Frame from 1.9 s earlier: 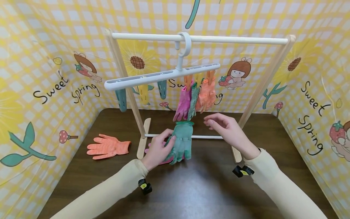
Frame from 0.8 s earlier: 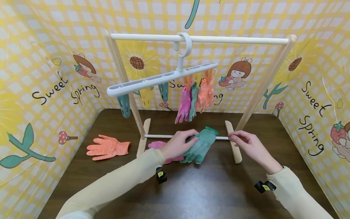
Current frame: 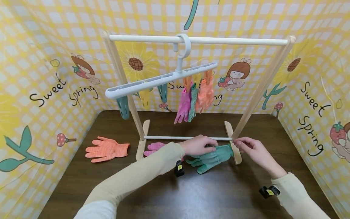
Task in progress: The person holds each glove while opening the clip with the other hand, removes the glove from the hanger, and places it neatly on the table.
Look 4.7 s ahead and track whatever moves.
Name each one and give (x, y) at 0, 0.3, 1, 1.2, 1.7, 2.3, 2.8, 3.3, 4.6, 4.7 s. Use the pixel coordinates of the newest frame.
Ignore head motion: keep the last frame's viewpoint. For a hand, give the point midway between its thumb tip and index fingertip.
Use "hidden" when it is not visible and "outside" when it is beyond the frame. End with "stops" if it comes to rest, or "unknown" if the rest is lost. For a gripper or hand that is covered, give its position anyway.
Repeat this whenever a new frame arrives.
left hand: (210, 150) (209, 146) (206, 143) (206, 144) (203, 144) (198, 143) (192, 138) (184, 134) (181, 97) (181, 95)
right hand: (229, 141) (230, 142) (229, 145) (229, 146) (227, 146) (224, 144) (217, 139) (213, 126) (189, 93) (188, 92)

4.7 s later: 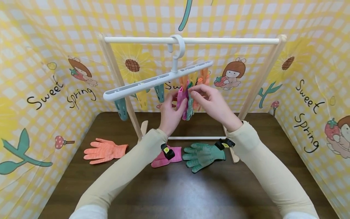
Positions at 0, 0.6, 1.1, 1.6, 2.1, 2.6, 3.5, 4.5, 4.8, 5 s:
pink knit glove: (183, 103) (179, 106) (180, 110) (181, 113) (180, 113) (180, 111) (181, 112) (177, 120) (176, 123) (175, 124)
left hand: (178, 95) (174, 97) (170, 98) (170, 100) (170, 101) (169, 99) (171, 102) (167, 110) (167, 113) (166, 114)
right hand: (184, 92) (181, 91) (181, 91) (179, 85) (176, 81) (176, 81) (178, 79) (177, 80) (179, 80) (181, 81)

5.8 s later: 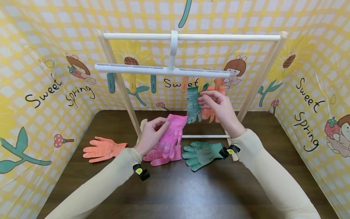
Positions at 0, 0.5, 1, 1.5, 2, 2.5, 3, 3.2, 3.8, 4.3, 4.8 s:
pink knit glove: (172, 136) (171, 150) (170, 165) (165, 175) (165, 176) (165, 176) (165, 175) (165, 176) (162, 175) stops
left hand: (165, 123) (170, 139) (171, 155) (168, 167) (169, 166) (171, 165) (170, 166) (169, 167) (174, 145) (176, 122) (179, 105)
right hand: (196, 95) (201, 105) (203, 109) (203, 113) (201, 116) (202, 116) (202, 116) (202, 116) (200, 107) (195, 93) (192, 82)

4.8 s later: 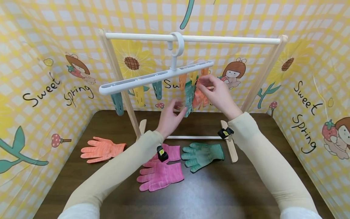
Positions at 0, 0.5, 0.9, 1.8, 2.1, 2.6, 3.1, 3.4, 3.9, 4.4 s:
green knit glove: (189, 98) (189, 97) (190, 99) (187, 106) (188, 108) (188, 108) (190, 109) (189, 111) (186, 115) (183, 121)
left hand: (179, 105) (185, 94) (181, 91) (175, 93) (176, 94) (178, 95) (179, 95) (178, 97) (175, 106) (173, 110)
right hand: (193, 83) (190, 80) (189, 81) (186, 79) (185, 78) (184, 78) (186, 77) (187, 76) (188, 76) (190, 74)

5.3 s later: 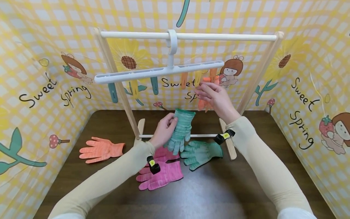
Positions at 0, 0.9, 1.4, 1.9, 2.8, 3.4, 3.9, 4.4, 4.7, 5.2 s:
green knit glove: (181, 131) (192, 151) (203, 167) (207, 176) (211, 180) (212, 182) (212, 182) (212, 182) stops
left hand: (173, 119) (188, 140) (199, 157) (210, 166) (207, 164) (207, 168) (206, 171) (207, 167) (204, 155) (193, 127)
right hand: (194, 85) (213, 115) (219, 128) (220, 135) (220, 136) (219, 137) (218, 137) (217, 136) (215, 132) (212, 114)

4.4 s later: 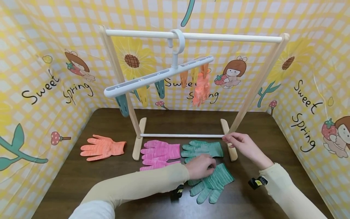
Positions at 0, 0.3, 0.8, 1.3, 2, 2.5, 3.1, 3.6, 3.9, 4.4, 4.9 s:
orange knit glove: (202, 89) (202, 89) (202, 89) (202, 89) (204, 89) (205, 89) (205, 94) (207, 96) (209, 98) (210, 100) (209, 102)
left hand: (208, 168) (206, 155) (195, 128) (193, 111) (191, 91) (193, 87) (195, 88) (197, 90) (199, 92) (199, 95) (198, 96)
right hand: (219, 137) (217, 132) (215, 115) (211, 91) (206, 72) (202, 68) (204, 70) (202, 72) stops

